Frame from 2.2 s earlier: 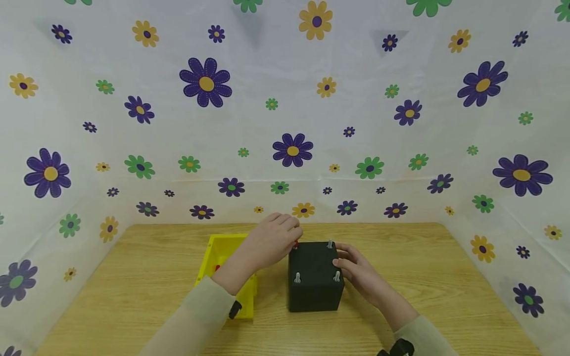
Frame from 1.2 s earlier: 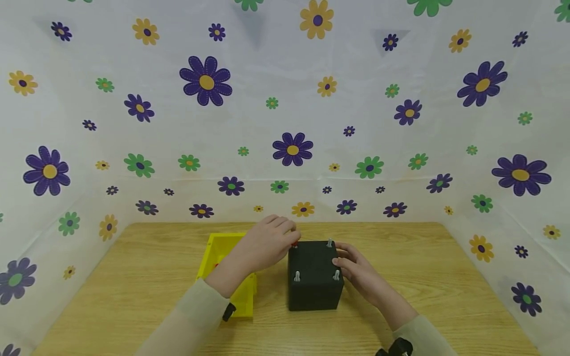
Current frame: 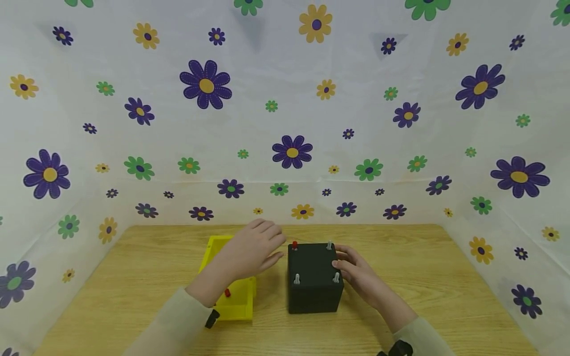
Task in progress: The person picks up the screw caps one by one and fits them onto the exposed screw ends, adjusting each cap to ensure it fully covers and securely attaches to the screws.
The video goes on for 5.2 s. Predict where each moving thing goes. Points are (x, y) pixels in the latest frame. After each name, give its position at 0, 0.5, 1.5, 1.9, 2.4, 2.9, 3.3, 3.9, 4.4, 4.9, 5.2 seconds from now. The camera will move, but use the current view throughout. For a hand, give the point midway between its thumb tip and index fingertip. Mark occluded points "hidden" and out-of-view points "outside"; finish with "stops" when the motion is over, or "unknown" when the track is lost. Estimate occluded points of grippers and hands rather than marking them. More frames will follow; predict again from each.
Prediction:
left hand: (276, 244) (268, 246) (256, 253) (252, 256) (244, 259) (239, 266) (235, 270) (229, 274) (229, 277) stops

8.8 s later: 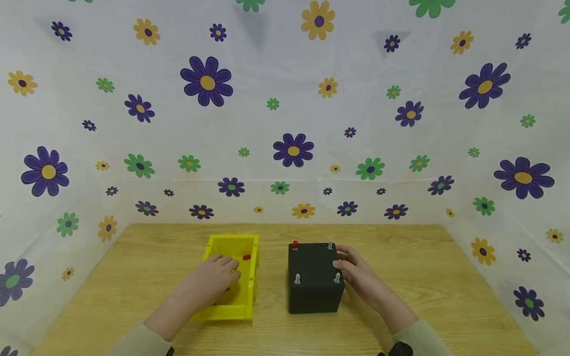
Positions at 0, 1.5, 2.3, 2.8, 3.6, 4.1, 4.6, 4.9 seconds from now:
left hand: (227, 275) (235, 258) (241, 255) (251, 256) (266, 254) (275, 253) (281, 256) (286, 258)

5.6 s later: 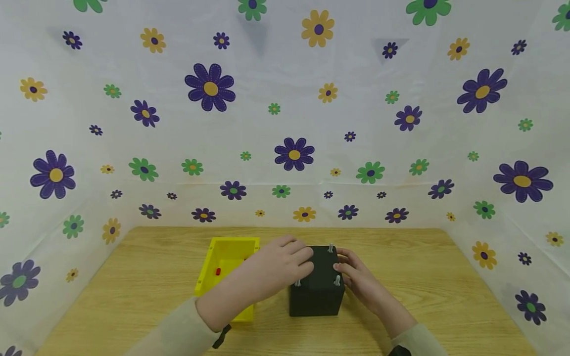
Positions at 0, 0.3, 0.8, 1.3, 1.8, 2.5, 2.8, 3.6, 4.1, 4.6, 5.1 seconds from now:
left hand: (290, 265) (291, 266) (291, 268) (291, 270) (289, 268) (287, 270) (286, 272) (287, 271) (282, 265) (275, 264) (264, 264)

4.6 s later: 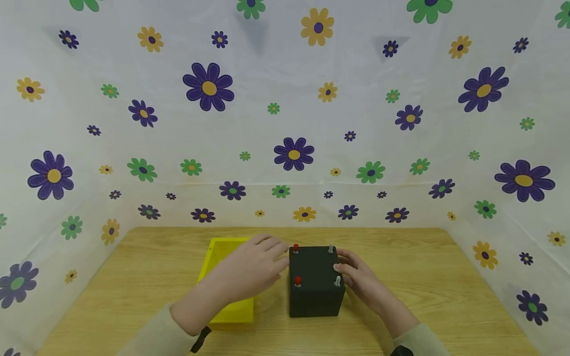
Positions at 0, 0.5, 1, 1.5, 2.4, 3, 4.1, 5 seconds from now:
left hand: (274, 265) (264, 265) (256, 264) (243, 264) (228, 263) (223, 270) (224, 264) (216, 257)

